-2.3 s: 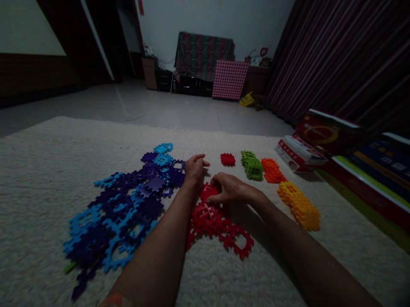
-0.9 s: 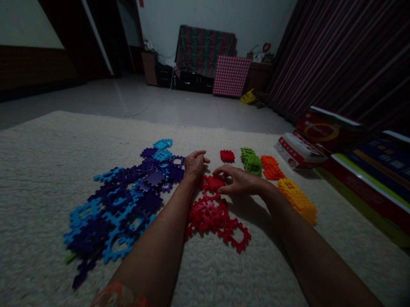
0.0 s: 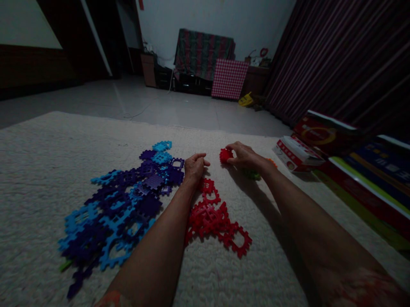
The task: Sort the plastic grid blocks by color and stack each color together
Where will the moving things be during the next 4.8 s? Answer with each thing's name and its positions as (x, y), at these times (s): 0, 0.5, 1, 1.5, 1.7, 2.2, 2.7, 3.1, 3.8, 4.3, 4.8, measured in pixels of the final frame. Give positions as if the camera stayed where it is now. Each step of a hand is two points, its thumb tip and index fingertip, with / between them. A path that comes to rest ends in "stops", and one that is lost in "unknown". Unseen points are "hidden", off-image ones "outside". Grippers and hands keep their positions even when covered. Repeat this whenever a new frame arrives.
red grid block: (206, 185) (206, 185) (206, 185) (216, 175) (219, 178) (221, 178) (226, 155) stops
red square frame block: (211, 197) (211, 197) (211, 197) (211, 197) (211, 197) (211, 197) (211, 197) (211, 197) (211, 195) (228, 180) (227, 180)
right hand: (228, 160)/(226, 152) (229, 161)/(224, 151) (204, 195)/(206, 184) (218, 171)/(216, 180) (221, 174)/(219, 175) (221, 182)/(219, 178) (229, 159)/(224, 150) (230, 160)/(223, 149) (215, 202)/(216, 197) (228, 185)/(227, 177) (227, 185)/(225, 181)

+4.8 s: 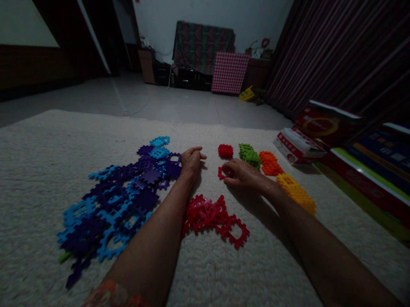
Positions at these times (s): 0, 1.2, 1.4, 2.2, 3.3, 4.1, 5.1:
red square frame block: (225, 173) (226, 148) stops
left hand: (201, 154)/(202, 147) (199, 154)/(200, 147) (196, 150)/(195, 142) (195, 190)/(199, 185) (203, 176)/(212, 171) (202, 167)/(210, 163) (214, 175)/(222, 171)
right hand: (226, 179)/(224, 174) (222, 182)/(216, 172) (209, 209)/(205, 189) (205, 213)/(209, 188) (231, 207)/(228, 182) (222, 174)/(216, 168) (228, 183)/(227, 186)

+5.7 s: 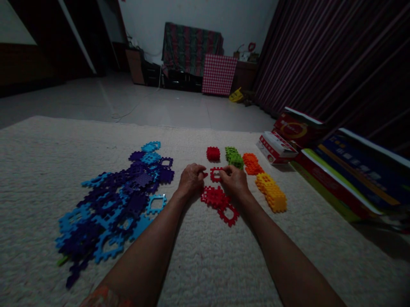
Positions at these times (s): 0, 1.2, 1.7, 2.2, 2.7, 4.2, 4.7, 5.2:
red open grid block: (217, 174) (213, 156) (213, 156) (214, 156) (213, 156) hidden hidden hidden
red toothed square block: (217, 197) (217, 197) (217, 197) (217, 197) (216, 196) (213, 157) stops
red window grid block: (208, 195) (208, 195) (208, 195) (208, 195) (208, 195) (208, 195) (207, 193) (210, 179)
right hand: (221, 171)/(221, 171) (211, 160)/(217, 152) (212, 160)/(217, 152) (213, 160)/(215, 154) (217, 205)/(216, 195) (217, 166)/(215, 153) (209, 191)/(207, 184) (214, 174)/(214, 181)

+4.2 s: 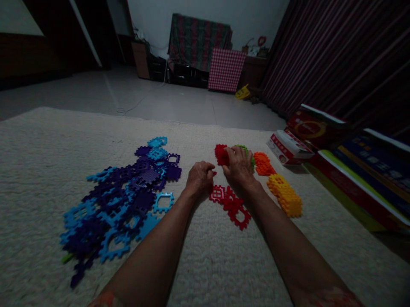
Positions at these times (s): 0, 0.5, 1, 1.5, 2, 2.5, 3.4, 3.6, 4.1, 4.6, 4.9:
red window grid block: (218, 194) (216, 193) (219, 178) (220, 177) (222, 157) stops
red arch frame block: (240, 217) (240, 217) (240, 217) (240, 217) (240, 217) (240, 217) (229, 195) (226, 190) (222, 191) (232, 189) (229, 187)
right hand: (226, 164)/(225, 151) (219, 191)/(216, 183) (224, 173)/(223, 180) (221, 181)/(220, 173) (226, 166)/(222, 150) (231, 166)/(225, 149) (216, 192)/(218, 177) (217, 194)/(220, 171) (220, 199)/(216, 185) (233, 195)/(228, 182) (228, 193)/(228, 187)

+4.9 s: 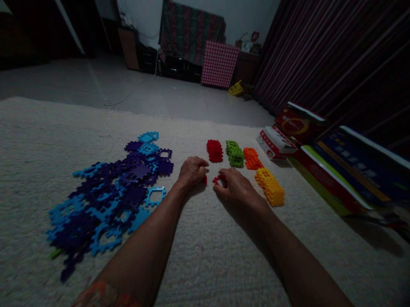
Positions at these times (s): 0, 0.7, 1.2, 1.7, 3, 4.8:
red arch frame block: (219, 181) (216, 154) (216, 154) (216, 154) hidden hidden
red plastic grid block: hidden (206, 176) (208, 174) (207, 171) (213, 161) hidden
left hand: (202, 168)/(208, 166) (201, 166)/(206, 160) (201, 166)/(206, 160) (199, 164)/(205, 157) (204, 163)/(207, 164) (187, 157)/(193, 151)
right hand: (218, 186)/(218, 180) (213, 157)/(216, 148) (215, 156)/(218, 148) (209, 177)/(203, 173) (213, 167)/(212, 154) (207, 170)/(203, 165)

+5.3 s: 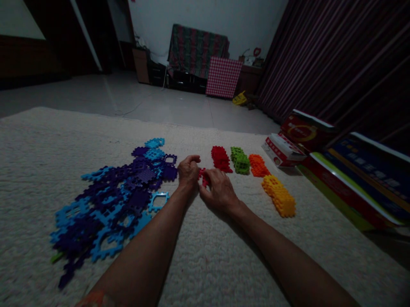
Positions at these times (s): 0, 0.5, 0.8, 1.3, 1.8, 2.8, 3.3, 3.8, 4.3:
red triangular block: (204, 179) (215, 179) (214, 180) (221, 168) (220, 170) (224, 170) (224, 170) (224, 170) hidden
small red toothed block: (200, 172) (202, 172) (202, 172) (202, 172) (202, 180) (210, 189) (215, 194) (215, 195) (224, 170)
right hand: (203, 184)/(203, 176) (219, 188)/(214, 174) (218, 182)/(214, 175) (225, 171)/(220, 160) (222, 177)/(214, 165) (210, 177)/(203, 174) (214, 177)/(210, 173) (223, 195)/(217, 194) (227, 173)/(221, 165)

